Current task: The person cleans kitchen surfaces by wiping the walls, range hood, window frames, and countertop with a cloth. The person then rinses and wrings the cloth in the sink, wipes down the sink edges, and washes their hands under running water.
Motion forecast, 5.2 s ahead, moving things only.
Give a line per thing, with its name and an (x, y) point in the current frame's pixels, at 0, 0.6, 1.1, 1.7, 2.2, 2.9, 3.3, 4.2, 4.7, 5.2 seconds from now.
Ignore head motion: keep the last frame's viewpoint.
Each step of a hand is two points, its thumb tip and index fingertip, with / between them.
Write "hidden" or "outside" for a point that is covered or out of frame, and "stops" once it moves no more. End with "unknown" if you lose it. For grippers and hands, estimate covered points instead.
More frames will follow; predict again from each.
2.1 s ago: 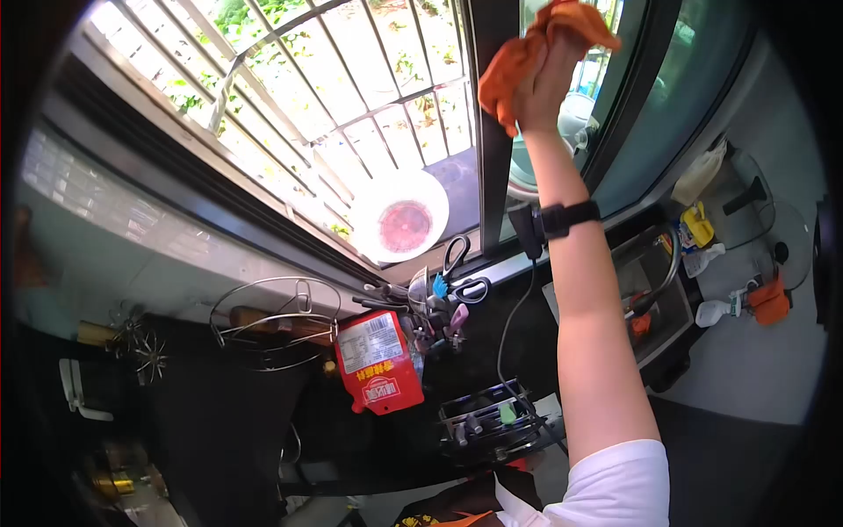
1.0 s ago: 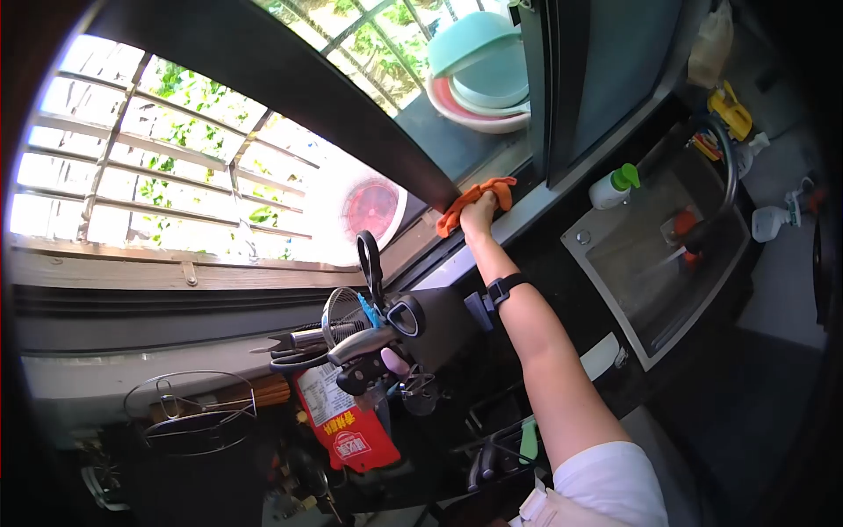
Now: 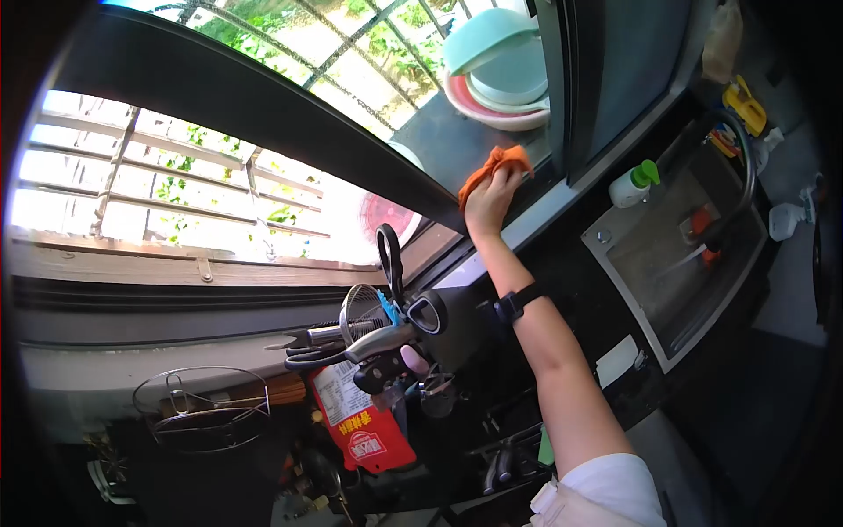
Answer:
orange cleaning cloth: (495, 171) (507, 167) (488, 220) (531, 193) (502, 227) (440, 249) (365, 245) hidden hidden hidden
right hand: (490, 168)/(501, 152) (497, 162)/(506, 148) (477, 219)/(484, 211) (516, 194)/(516, 186) (486, 224)/(485, 222) (450, 237)/(438, 227) (372, 214)/(353, 213) unknown

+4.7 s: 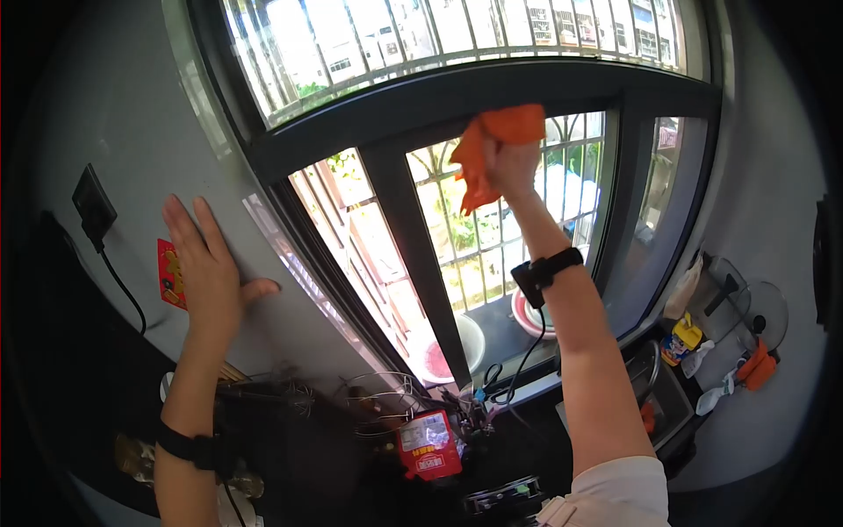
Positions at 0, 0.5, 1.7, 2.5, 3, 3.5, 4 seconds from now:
orange cleaning cloth: (494, 148) (563, 249) outside (552, 507) (554, 507) outside outside
left hand: (266, 280)/(195, 193) (247, 256)/(200, 193) outside outside outside outside outside
right hand: (485, 126)/(486, 113) (572, 225)/(577, 222) (649, 523)/(644, 517) (563, 502)/(571, 495) (564, 505)/(567, 498) outside outside

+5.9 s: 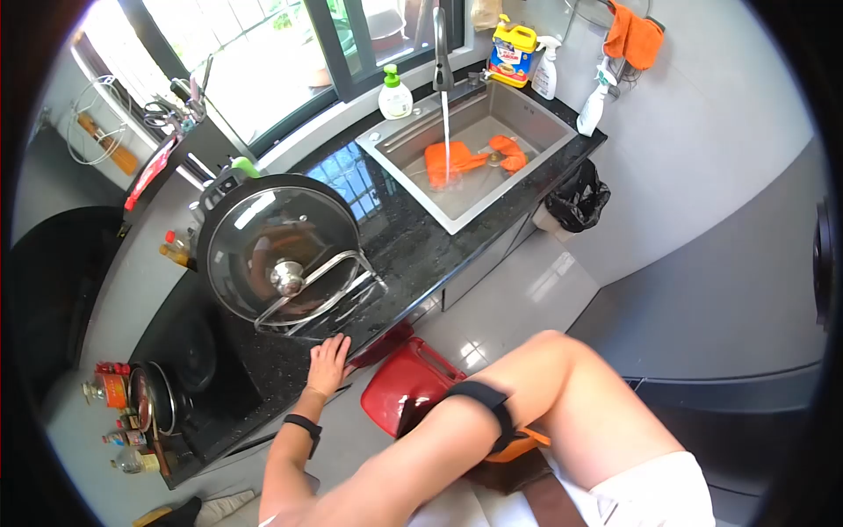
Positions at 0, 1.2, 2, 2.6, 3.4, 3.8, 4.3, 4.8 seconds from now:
orange cleaning cloth: (450, 161) (455, 162) (467, 176) (399, 128) (227, 101) (272, 119) (246, 123) (261, 127)
left hand: (349, 366)/(347, 336) (440, 165)/(456, 166) (485, 179)/(480, 188) (381, 151)/(385, 148) (402, 193)/(377, 188) stops
right hand: outside (458, 165)/(458, 160) (450, 178)/(456, 187) (408, 118)/(407, 123) (220, 114)/(210, 112) (271, 134)/(267, 134) (241, 144)/(231, 147) (246, 174)/(235, 179)

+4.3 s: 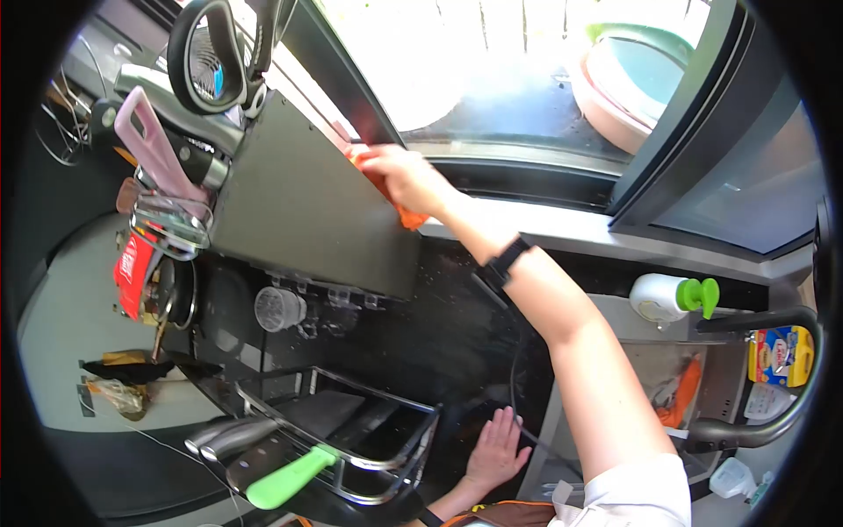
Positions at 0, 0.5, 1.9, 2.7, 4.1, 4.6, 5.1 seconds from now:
orange cleaning cloth: (389, 187) (440, 186) (408, 188) (709, 182) hidden hidden hidden
right hand: (379, 178)/(358, 170) (378, 205)/(358, 196) (362, 142)/(341, 125) (743, 186)/(764, 165) unknown

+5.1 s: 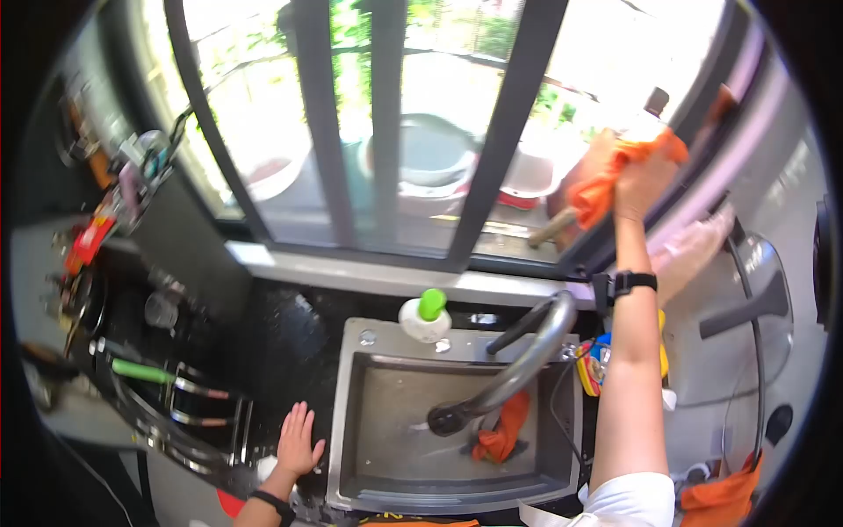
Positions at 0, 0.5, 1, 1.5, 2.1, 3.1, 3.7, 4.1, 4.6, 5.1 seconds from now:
orange cleaning cloth: (619, 174) (589, 206) (481, 152) (450, 150) (205, 315) (324, 292) (196, 360) (213, 301) (197, 354) (189, 452)
metal rack with glass lid, pan and knives: (171, 408) (171, 408) (171, 408) (171, 408) (171, 408) (171, 408) (171, 408) (171, 408) (171, 408) (195, 388)
dark-framed sliding window pane: (599, 132) (537, 84) (330, 80) (282, 151) (211, 255) stops
left hand: (323, 442)/(311, 411) (318, 439)/(304, 411) (313, 440)/(298, 412) (300, 444)/(292, 423) (211, 474)/(212, 466) (166, 416)/(181, 411) (169, 414)/(182, 405) (175, 429)/(187, 416) (164, 424)/(180, 413) (186, 431)/(179, 408)
right hand: (633, 153)/(655, 139) (610, 148)/(604, 162) (492, 96)/(487, 105) (407, 127)/(411, 123) (258, 298)/(253, 282) (390, 278)/(396, 260) (306, 362)/(294, 352) (257, 282)/(246, 271) (280, 345)/(271, 340) (371, 454)/(362, 436)

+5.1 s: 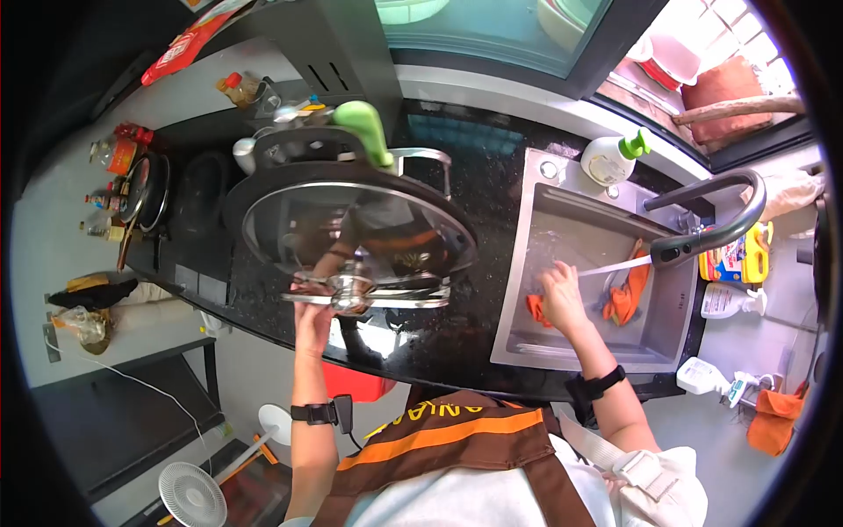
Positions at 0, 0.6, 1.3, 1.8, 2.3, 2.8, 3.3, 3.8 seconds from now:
orange cleaning cloth: (537, 310) (537, 310) (618, 297) (605, 320) (629, 314) (665, 293) (711, 206) (644, 179)
metal rack with glass lid, pan and knives: (353, 231) (476, 120) (487, 94) stops
left hand: (320, 299)/(303, 270) (414, 208)/(394, 172) (474, 232)/(463, 206) (569, 288)/(571, 302) (616, 318)/(610, 321) (644, 295)/(632, 287) (597, 289)/(594, 285) (631, 172)/(609, 130)
right hand: (549, 300)/(541, 280) (524, 216)/(532, 178) (566, 281)/(568, 266) (589, 320)/(584, 307) (591, 292)/(583, 290) (650, 275)/(649, 268) (683, 191)/(699, 202) (688, 212)/(684, 207)

